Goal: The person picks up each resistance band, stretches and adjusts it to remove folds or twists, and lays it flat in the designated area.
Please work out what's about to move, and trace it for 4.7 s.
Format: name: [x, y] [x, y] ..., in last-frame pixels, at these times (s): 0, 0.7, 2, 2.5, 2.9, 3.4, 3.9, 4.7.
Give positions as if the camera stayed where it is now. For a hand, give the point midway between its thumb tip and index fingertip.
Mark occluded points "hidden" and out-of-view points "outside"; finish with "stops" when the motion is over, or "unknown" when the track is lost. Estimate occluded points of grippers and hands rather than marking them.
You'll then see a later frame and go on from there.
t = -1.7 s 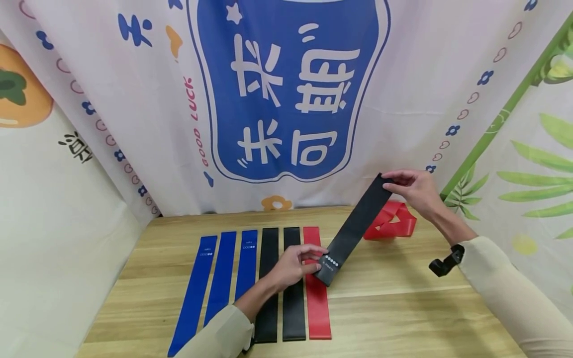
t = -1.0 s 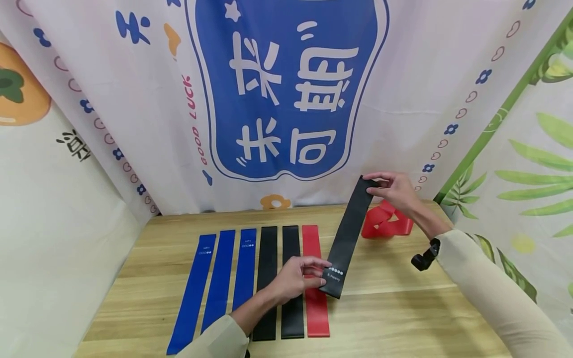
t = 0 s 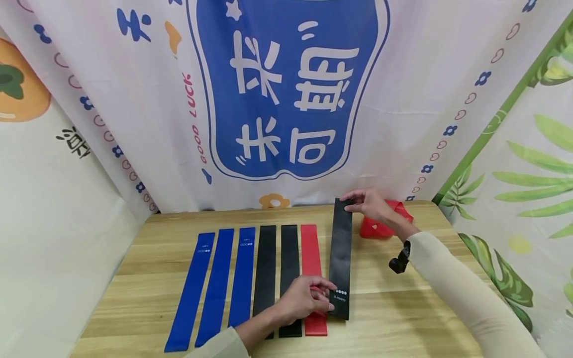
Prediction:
black resistance band: [340, 257] [337, 267] [333, 274] stops
left hand: [327, 298] [328, 308] [329, 317] [326, 309] [329, 281] [332, 249] [345, 230] [356, 226]
right hand: [335, 205] [327, 216] [320, 227] [324, 222] [339, 214] [366, 206] [379, 204] [385, 205]

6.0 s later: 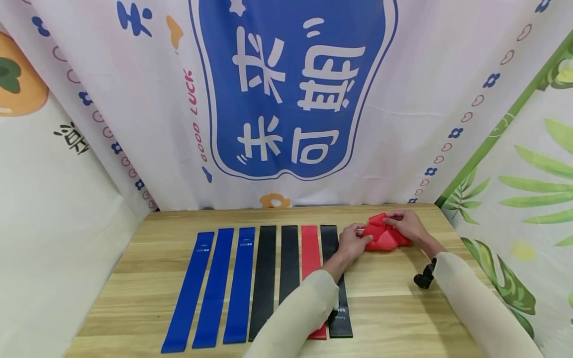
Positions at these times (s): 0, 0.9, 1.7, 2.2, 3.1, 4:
red resistance band: [383, 234] [378, 233] [374, 234] [372, 235] [372, 223] [372, 213]
left hand: [362, 230] [354, 226] [350, 225] [348, 223] [351, 215] [349, 220]
right hand: [376, 219] [379, 215] [371, 218] [367, 213] [367, 205] [378, 187]

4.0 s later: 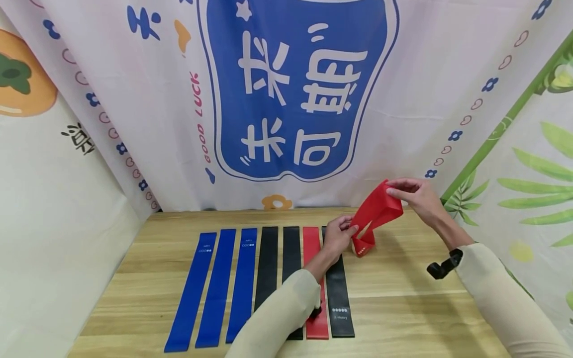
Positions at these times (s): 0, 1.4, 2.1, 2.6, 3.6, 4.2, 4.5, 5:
red resistance band: [374, 213] [377, 206] [381, 207] [379, 216] [371, 247] [366, 263] [364, 271] [362, 278]
left hand: [350, 221] [345, 220] [350, 227] [356, 250] [360, 287] [359, 304] [358, 312] [360, 320]
right hand: [379, 188] [404, 170] [402, 167] [392, 170] [365, 196] [356, 212] [353, 219] [349, 226]

